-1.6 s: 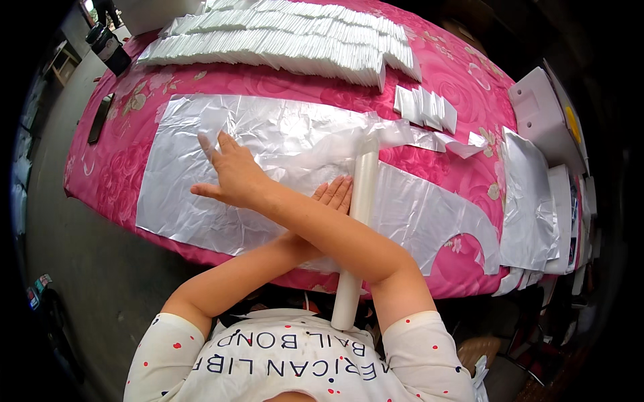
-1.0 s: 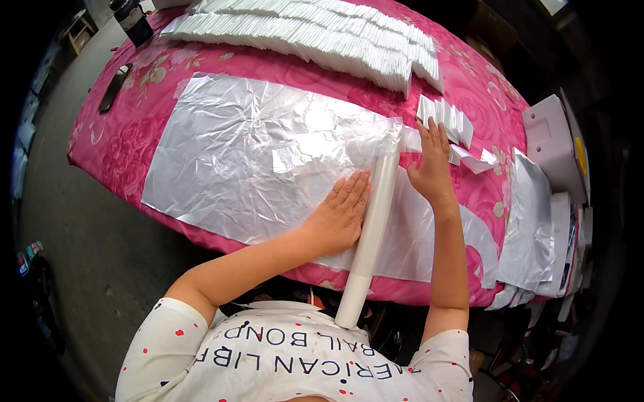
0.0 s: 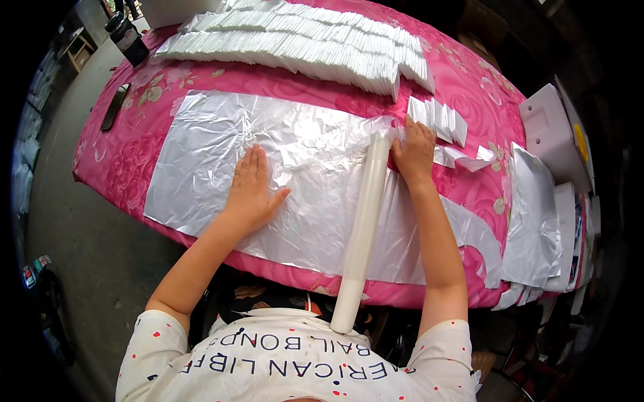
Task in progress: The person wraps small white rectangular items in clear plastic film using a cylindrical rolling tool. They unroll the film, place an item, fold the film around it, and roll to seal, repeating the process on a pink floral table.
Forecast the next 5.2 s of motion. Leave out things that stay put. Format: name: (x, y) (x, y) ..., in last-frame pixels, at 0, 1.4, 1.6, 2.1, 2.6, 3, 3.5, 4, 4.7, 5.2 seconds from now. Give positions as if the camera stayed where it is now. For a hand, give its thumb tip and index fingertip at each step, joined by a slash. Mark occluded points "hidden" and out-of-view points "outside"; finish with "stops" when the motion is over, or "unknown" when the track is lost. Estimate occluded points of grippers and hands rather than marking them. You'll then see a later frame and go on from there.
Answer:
white plastic pipe: (364, 227) (338, 232) (266, 230) (194, 192) (178, 182) (224, 182) (288, 165) (308, 183) (300, 221) (284, 253)
translucent white plastic apron: (282, 176) (249, 191) (218, 190) (194, 177) (182, 169) (228, 158) (302, 155) (324, 165) (318, 200) (306, 233)
left hand: (285, 190)/(260, 147) (178, 162)/(173, 129) (154, 186)/(150, 154) (170, 246)/(146, 214) (184, 261)/(165, 233) (198, 281)/(249, 256) (284, 259)/(281, 236) (263, 272)/(310, 264) (276, 268)/(276, 263) (261, 298)/(254, 286)
right hand: (395, 140)/(406, 115) (320, 294)/(312, 248) (248, 342)/(219, 302) (188, 200)/(180, 172) (166, 177)/(181, 136) (215, 142)/(214, 126) (292, 210)/(293, 172) (302, 256)/(294, 226) (280, 306)/(289, 286) (288, 239)/(295, 230)

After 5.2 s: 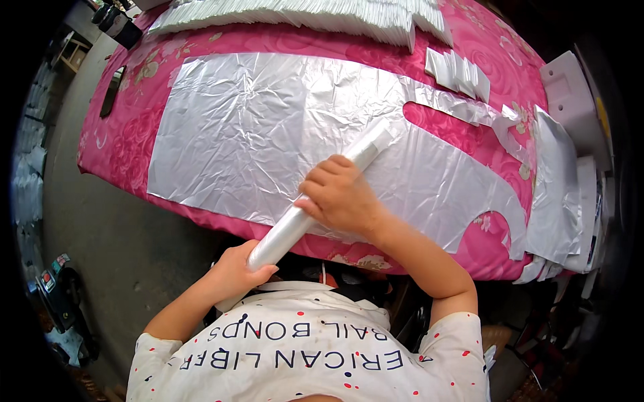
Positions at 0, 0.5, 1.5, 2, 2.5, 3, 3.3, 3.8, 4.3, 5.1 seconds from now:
white plastic pipe: (299, 219) (306, 214) (343, 257) (358, 194) (358, 194) (358, 194) (406, 174) (378, 197) (389, 104) (389, 103)
translucent white plastic apron: (322, 196) (327, 193) (378, 170) (381, 152) (378, 152) (377, 152) (369, 173) (373, 163) (367, 177) (360, 200)
left hand: (275, 270)/(268, 257) (272, 272)/(268, 256) (262, 268)/(273, 237) (332, 269)/(356, 227) (349, 287)/(366, 235) (350, 287)/(366, 239) (349, 286)/(368, 236) (337, 272)/(367, 243) (339, 275)/(370, 254) (331, 238)/(353, 210)
right hand: (302, 204)/(309, 193) (380, 124)/(380, 139) (441, 112)/(438, 114) (438, 86)/(434, 85) (513, 381)/outside (355, 230)/(364, 189) (423, 201)/(436, 176) (408, 223)/(417, 194) (406, 123)/(411, 97) (373, 224)/(364, 208)

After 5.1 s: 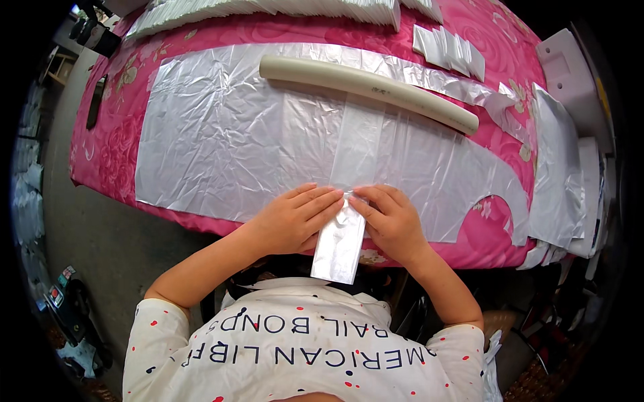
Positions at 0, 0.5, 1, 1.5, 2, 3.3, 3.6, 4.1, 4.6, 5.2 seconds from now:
translucent white plastic apron: (349, 191) (359, 148) (360, 145) (362, 146) (360, 145) (355, 175) (361, 174) (363, 177) (349, 173) (273, 257)
left hand: (322, 233)/(342, 203) (336, 187)/(332, 135) (345, 215)/(353, 172) (334, 190)/(344, 179) (332, 187)/(343, 179) (334, 193)/(321, 146) (355, 208)/(359, 159) (376, 225)/(357, 150) (301, 247)/(310, 227) (268, 263)/(266, 250)
right hand: (365, 215)/(354, 200) (370, 171)/(371, 179) (373, 186)/(383, 159) (385, 175)/(369, 150) (388, 166)/(372, 148) (371, 180)/(374, 190) (370, 181)/(376, 191) (368, 196)/(380, 193) (334, 184)/(336, 147) (281, 251)/(282, 244)

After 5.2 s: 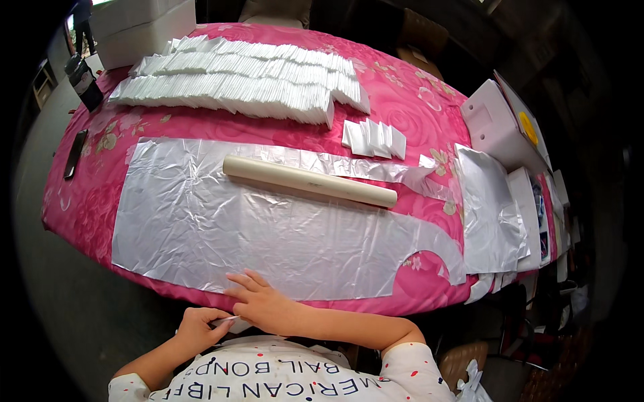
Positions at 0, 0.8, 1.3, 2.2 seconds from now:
translucent white plastic apron: (235, 323) (405, 140) stops
left hand: (231, 328)/(229, 318) (235, 314)/(241, 303) (240, 314)/(245, 302) (239, 310)/(242, 298)
right hand: (242, 317)/(242, 311) (406, 145)/(414, 142) (422, 189)/(424, 182) (464, 180)/(468, 171)

